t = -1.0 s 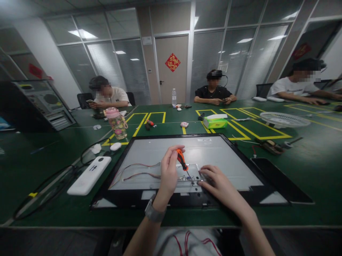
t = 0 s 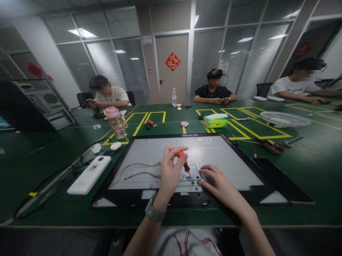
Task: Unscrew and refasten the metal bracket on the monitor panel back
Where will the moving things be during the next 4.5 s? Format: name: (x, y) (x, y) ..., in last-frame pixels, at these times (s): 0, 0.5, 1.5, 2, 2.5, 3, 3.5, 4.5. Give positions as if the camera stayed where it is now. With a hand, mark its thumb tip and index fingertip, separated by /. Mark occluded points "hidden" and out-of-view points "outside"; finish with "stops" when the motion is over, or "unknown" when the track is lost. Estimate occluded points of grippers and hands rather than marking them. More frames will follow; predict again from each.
left hand: (185, 153)/(187, 149) (179, 150)/(185, 146) (178, 151)/(184, 144) (178, 151)/(185, 144) (183, 152)/(185, 145) (183, 152)/(186, 149) (181, 152)/(186, 146) (176, 149)/(180, 144)

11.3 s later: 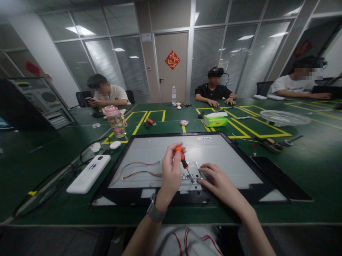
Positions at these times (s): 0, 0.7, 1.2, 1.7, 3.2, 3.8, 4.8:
orange and black screwdriver: (184, 162) (182, 163) (162, 163) (162, 163) (169, 163) (166, 167) (160, 167)
left hand: (178, 151)/(182, 145) (181, 158)/(178, 145) (161, 155)/(152, 147) (164, 155)/(155, 147) (171, 162)/(173, 152) (164, 159)/(167, 156) (153, 155)/(157, 153)

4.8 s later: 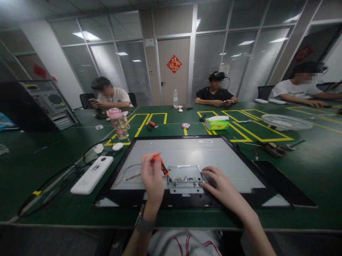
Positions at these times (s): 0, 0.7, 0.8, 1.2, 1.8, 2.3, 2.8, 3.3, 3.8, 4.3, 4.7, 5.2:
left hand: (157, 157)/(160, 155) (149, 158)/(155, 155) (152, 158)/(156, 156) (155, 158)/(160, 153) (163, 159)/(162, 154) (163, 159)/(161, 152) (158, 160)/(162, 153) (158, 159)/(161, 151) (154, 159)/(160, 150) (162, 160)/(163, 155) (159, 161)/(162, 156) (162, 158)/(160, 151)

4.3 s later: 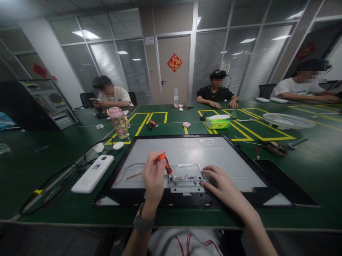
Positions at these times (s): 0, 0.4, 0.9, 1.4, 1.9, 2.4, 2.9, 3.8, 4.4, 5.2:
left hand: (162, 159)/(164, 154) (159, 160)/(163, 155) (163, 157)/(161, 150) (158, 159)/(162, 149) (159, 159)/(163, 150) (159, 158)/(162, 152) (163, 158)/(163, 153) (159, 156)/(162, 151) (160, 156)/(162, 153) (155, 157)/(159, 151)

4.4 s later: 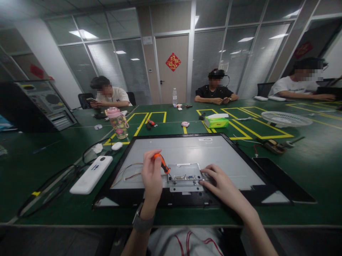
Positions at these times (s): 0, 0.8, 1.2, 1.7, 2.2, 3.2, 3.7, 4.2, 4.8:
left hand: (158, 156)/(161, 152) (154, 157)/(158, 151) (158, 157)/(161, 153) (160, 156)/(160, 154) (149, 156)/(155, 152) (158, 156)/(160, 149) (161, 157)/(159, 150) (162, 158)/(160, 150) (154, 157)/(157, 146)
right hand: (201, 180)/(198, 174) (201, 180)/(199, 174) (204, 181)/(197, 167) (202, 187)/(192, 166) stops

